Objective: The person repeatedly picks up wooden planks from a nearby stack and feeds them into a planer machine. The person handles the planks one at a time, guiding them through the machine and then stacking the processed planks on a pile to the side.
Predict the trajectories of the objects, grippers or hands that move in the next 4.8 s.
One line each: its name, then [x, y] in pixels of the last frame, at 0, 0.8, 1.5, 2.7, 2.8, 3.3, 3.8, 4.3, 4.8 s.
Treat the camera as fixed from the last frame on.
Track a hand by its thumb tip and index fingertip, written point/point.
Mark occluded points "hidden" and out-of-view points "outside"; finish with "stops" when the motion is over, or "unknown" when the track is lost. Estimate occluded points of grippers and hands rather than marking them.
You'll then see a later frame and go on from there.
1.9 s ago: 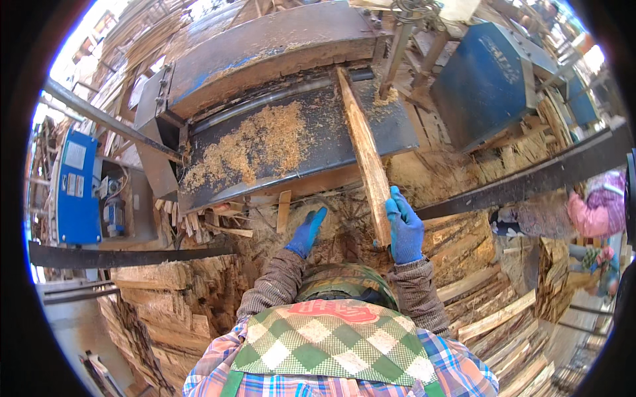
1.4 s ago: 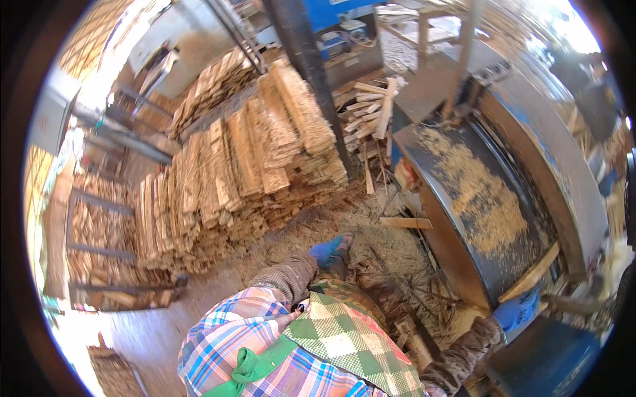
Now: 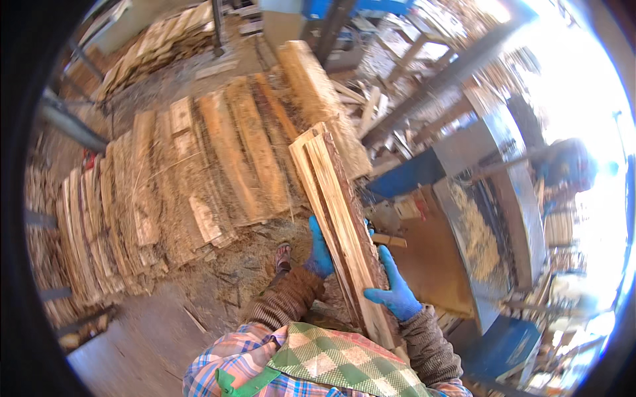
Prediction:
bundle of bark-edged planks: [343, 233] [440, 274] [445, 249] [445, 244] [447, 241] [447, 228] [454, 236] [452, 228] [447, 223]
pale wooden plank: hidden hidden hidden [467, 274] [471, 271] [484, 249] [508, 232] hidden hidden
wide wooden plank: hidden hidden hidden hidden hidden hidden hidden [472, 256] [487, 232]
left hand: [312, 213]/[357, 209] [433, 257]/[441, 276] [438, 245]/[437, 244] [434, 233]/[440, 252] [439, 230]/[443, 249] [439, 226]/[433, 241] [452, 232]/[444, 244] [448, 225]/[442, 236] [439, 220]/[432, 237]
right hand: [364, 290]/[382, 246] [408, 328]/[409, 316] [462, 320]/[466, 316] [431, 309]/[441, 304] [438, 306]/[447, 301] [472, 271]/[481, 268] [487, 257]/[487, 255] [431, 287]/[446, 283] [473, 254]/[483, 252]

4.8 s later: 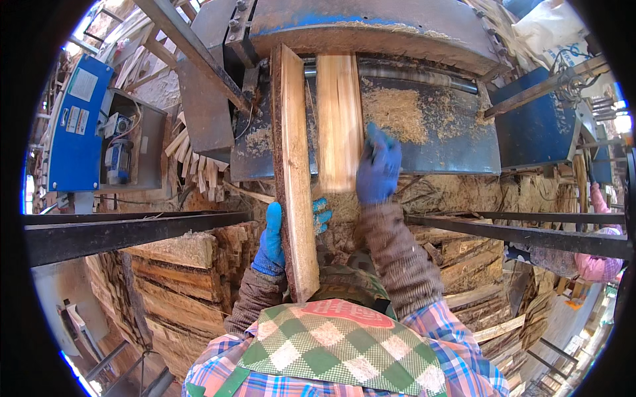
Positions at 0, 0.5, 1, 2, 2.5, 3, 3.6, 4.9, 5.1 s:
bundle of bark-edged planks: [294, 174] [296, 178] [311, 175] [331, 171] [442, 172] [430, 127] hidden hidden hidden
wide wooden plank: [339, 119] [333, 64] hidden hidden hidden hidden hidden hidden hidden
bundle of wooden planks: [169, 249] [169, 249] [169, 249] [169, 249] [169, 249] [169, 249] [147, 252] [341, 205] [323, 208]
left hand: [270, 204]/[308, 194] [288, 199]/[302, 185] [306, 196]/[284, 173] [328, 192]/[308, 169] [433, 269]/[423, 225] [438, 180]/[419, 152] [179, 257]/[180, 263] [297, 214]/[333, 200] [291, 221]/[329, 211]
right hand: [371, 142]/[378, 124] [347, 165]/[354, 139] [388, 235]/[396, 213] [366, 215]/[374, 186] [450, 221]/[458, 200] [447, 133]/[453, 120] [204, 224]/[208, 220] [379, 258]/[361, 253] [397, 255]/[391, 259]

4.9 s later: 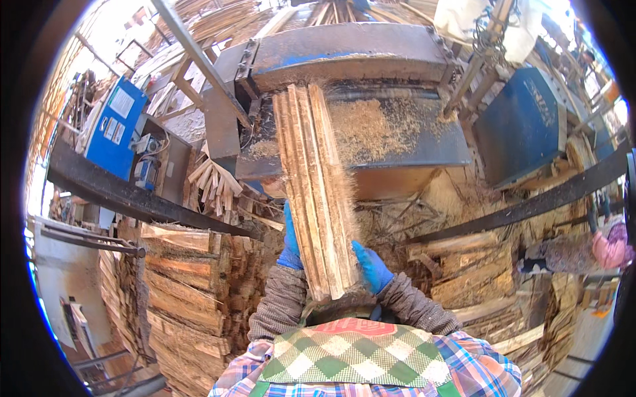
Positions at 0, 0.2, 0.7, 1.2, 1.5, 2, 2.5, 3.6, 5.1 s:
bundle of wooden planks: [314, 191] [305, 201] [315, 186] [313, 181] [315, 181] [304, 193] [300, 175] [295, 178] [283, 179]
wooden plank: hidden [350, 190] [406, 177] [402, 148] [395, 118] hidden hidden hidden hidden
knotty wooden plank: hidden hidden hidden hidden hidden [344, 177] [345, 152] hidden hidden
left hand: [286, 206]/[317, 198] [282, 215]/[316, 211] [297, 188]/[335, 190] [295, 186]/[327, 178] [280, 186]/[314, 171] [280, 201]/[309, 190] [284, 183]/[307, 183] [267, 180]/[289, 174] [267, 191]/[258, 178]
right hand: [354, 245]/[343, 246] [374, 245]/[371, 252] [419, 223]/[423, 242] [418, 175]/[425, 175] [411, 125]/[417, 127] [366, 234]/[376, 213] [364, 191]/[370, 178] [343, 230]/[350, 208] [339, 209]/[348, 191]

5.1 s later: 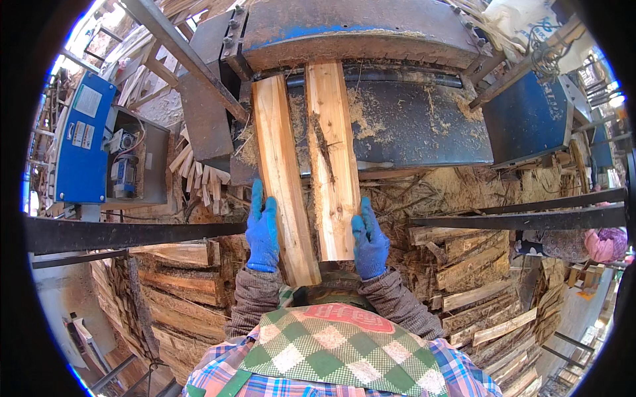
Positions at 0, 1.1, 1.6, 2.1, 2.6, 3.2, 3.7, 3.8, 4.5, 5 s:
bundle of wooden planks: [283, 179] [351, 179] [357, 133] [344, 77] hidden hidden hidden hidden hidden hidden
bundle of rough planks: hidden hidden hidden [190, 319] [190, 319] [182, 318] [183, 329] [180, 332] [257, 327] [324, 232]
left hand: [269, 199]/[254, 182] [345, 239]/[323, 205] [369, 215]/[350, 182] [343, 168]/[311, 149] [241, 340]/[241, 326] [234, 330]/[237, 322] [217, 347]/[227, 329] [218, 348]/[229, 332] [251, 333]/[255, 304] [298, 258]/[334, 229]
right hand: [358, 217]/[368, 196] [365, 236]/[377, 212] [383, 161]/[388, 149] [377, 101]/[382, 91] [240, 310]/[227, 295] [205, 326]/[198, 297] [202, 340]/[201, 309] [204, 344]/[199, 314] [358, 332]/[335, 293] [377, 265]/[366, 253]

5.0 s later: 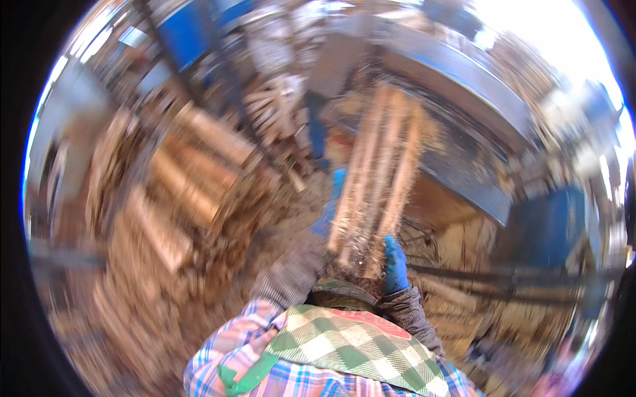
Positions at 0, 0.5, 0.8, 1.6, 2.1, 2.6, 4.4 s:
bundle of rough planks: [376, 179] [370, 175] [375, 171] [369, 156] [380, 157] [359, 156] [355, 141]
narrow orange plank: hidden [406, 194] [474, 226] [467, 176] [475, 141] hidden hidden
left hand: [347, 183]/[380, 186] [346, 183]/[371, 197] [355, 179]/[376, 196] [354, 167]/[375, 188] [357, 161]/[382, 176] [325, 158]/[355, 160] [333, 152]/[330, 139]
right hand: [388, 243]/[381, 234] [399, 247]/[407, 239] [453, 273]/[461, 268] [468, 207]/[478, 200] [486, 172]/[490, 174] [396, 227]/[406, 216] [397, 183]/[411, 174]

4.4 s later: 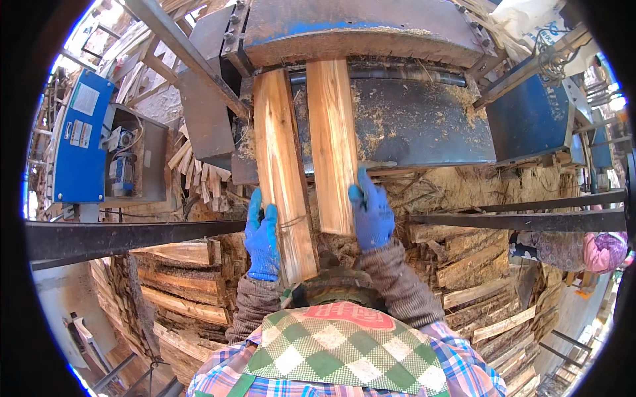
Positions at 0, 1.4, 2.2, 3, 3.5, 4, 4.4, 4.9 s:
bundle of rough planks: [283, 177] [335, 161] hidden hidden hidden hidden hidden hidden
bark-edged wooden plank: hidden hidden [184, 323] [165, 321] [231, 335] [409, 212] [420, 210] [428, 178]
narrow bark-edged plank: hidden hidden hidden hidden hidden hidden [428, 175] [445, 156]
left hand: [270, 208]/[258, 192] [338, 260]/[312, 224] [313, 166]/[274, 158] [194, 316]/[202, 297] [247, 311]/[256, 285] [384, 231]/[387, 212] [390, 224]/[387, 215] [405, 195]/[399, 190]
right hand: [355, 193]/[364, 173] [359, 204]/[369, 184] [338, 107]/[342, 94] [226, 301]/[204, 304] [333, 319]/[318, 283] [385, 279]/[390, 238] [437, 236]/[443, 217] [459, 207]/[459, 194]

